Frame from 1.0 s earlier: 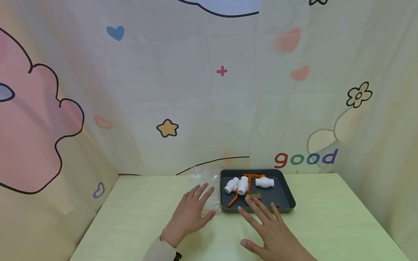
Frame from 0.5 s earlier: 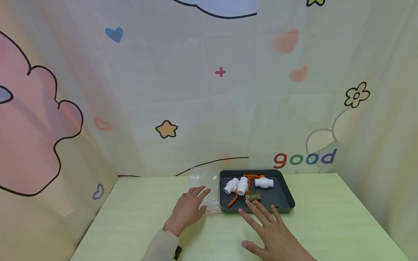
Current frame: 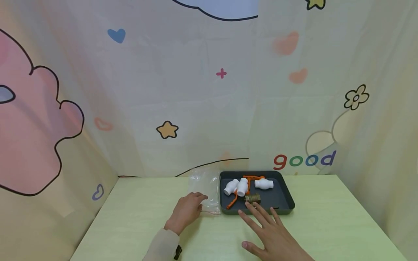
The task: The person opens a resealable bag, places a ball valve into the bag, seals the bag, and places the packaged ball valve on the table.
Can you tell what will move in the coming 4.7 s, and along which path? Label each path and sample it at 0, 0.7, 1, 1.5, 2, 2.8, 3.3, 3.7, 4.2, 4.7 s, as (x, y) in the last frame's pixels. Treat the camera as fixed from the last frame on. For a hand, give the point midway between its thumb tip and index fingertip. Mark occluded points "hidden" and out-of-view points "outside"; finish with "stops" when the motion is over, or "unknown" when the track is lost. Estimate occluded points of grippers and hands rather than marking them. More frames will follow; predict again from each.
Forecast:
clear resealable plastic bag: (205, 191) (206, 193) (206, 192) (210, 191) (223, 191) (226, 191) (222, 194) (224, 196) (226, 194) (224, 211)
left hand: (205, 197) (201, 190) (202, 187) (207, 185) (215, 187) (224, 192) (223, 195) (214, 194) (209, 195) (212, 196)

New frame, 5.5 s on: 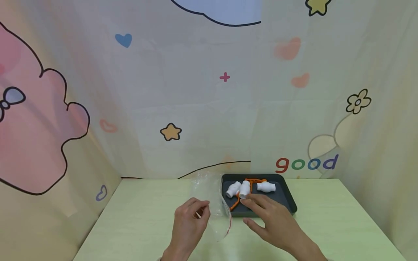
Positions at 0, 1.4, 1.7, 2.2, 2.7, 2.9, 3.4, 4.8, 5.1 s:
right hand: (241, 206) (254, 200) (259, 201) (261, 203) (263, 201) (264, 203) (264, 205) (265, 208) (266, 205)

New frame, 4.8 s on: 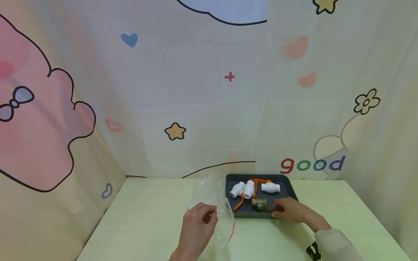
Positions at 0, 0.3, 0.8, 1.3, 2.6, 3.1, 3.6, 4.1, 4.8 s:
clear resealable plastic bag: (222, 220) (223, 221) (222, 221) (222, 219) (225, 217) (225, 215) (226, 215) (228, 214) (232, 218)
brass ball valve with lever handle: (261, 205) (261, 205) (259, 204) (268, 204) (259, 188) (250, 187) (241, 196) (236, 204) (235, 208)
left hand: (217, 206) (218, 206) (217, 206) (217, 204) (220, 201) (220, 200) (221, 199) (222, 197) (227, 198)
right hand: (269, 209) (271, 206) (268, 199) (265, 192) (266, 191) (263, 197) (260, 209) (254, 213) (245, 215)

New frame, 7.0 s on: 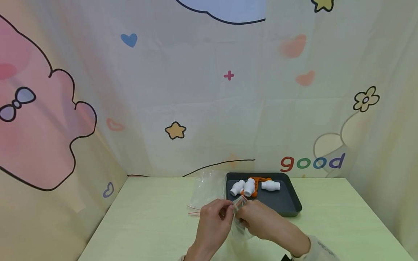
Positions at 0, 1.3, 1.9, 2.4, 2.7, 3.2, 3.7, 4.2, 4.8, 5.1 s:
clear resealable plastic bag: (239, 224) (235, 227) (234, 220) (232, 218) (230, 218) (229, 218) (233, 214) (236, 228) (237, 232) (238, 232)
brass ball valve with lever handle: hidden (231, 238) (228, 230) (226, 230) (225, 229) (225, 229) (235, 229) (244, 241) (241, 241) (240, 241)
left hand: (233, 202) (228, 200) (222, 193) (221, 192) (221, 192) (220, 192) (217, 192) (216, 194) (234, 202) (237, 201)
right hand: (241, 218) (240, 217) (243, 226) (239, 219) (237, 213) (238, 208) (242, 202) (246, 205) (243, 204) (242, 204)

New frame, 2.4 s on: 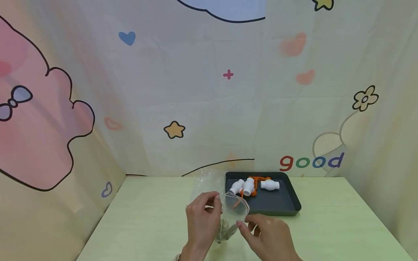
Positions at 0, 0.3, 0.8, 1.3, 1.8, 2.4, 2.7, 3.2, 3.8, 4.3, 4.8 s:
clear resealable plastic bag: (231, 218) (229, 218) (229, 217) (232, 214) (236, 228) (237, 232) stops
brass ball valve with lever handle: (225, 230) (225, 229) (224, 229) (235, 229) (244, 241) (241, 241) stops
left hand: (220, 192) (220, 192) (219, 192) (216, 192) (216, 194) (234, 201) (237, 201) (237, 204) (239, 203) (236, 204) (235, 204)
right hand: (238, 219) (237, 213) (237, 208) (242, 201) stops

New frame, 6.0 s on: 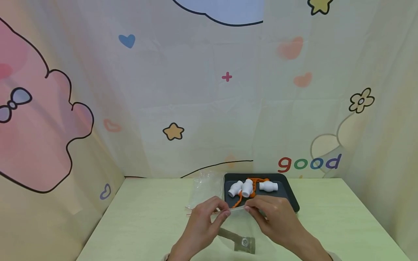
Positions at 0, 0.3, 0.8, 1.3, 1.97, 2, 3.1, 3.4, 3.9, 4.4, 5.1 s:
left hand: (230, 208) (229, 208) (227, 208) (224, 209) (221, 209) (221, 209) (219, 209) stops
right hand: (244, 204) (245, 205) (245, 205) (246, 204) (247, 204) (247, 204) (250, 204) (252, 202) stops

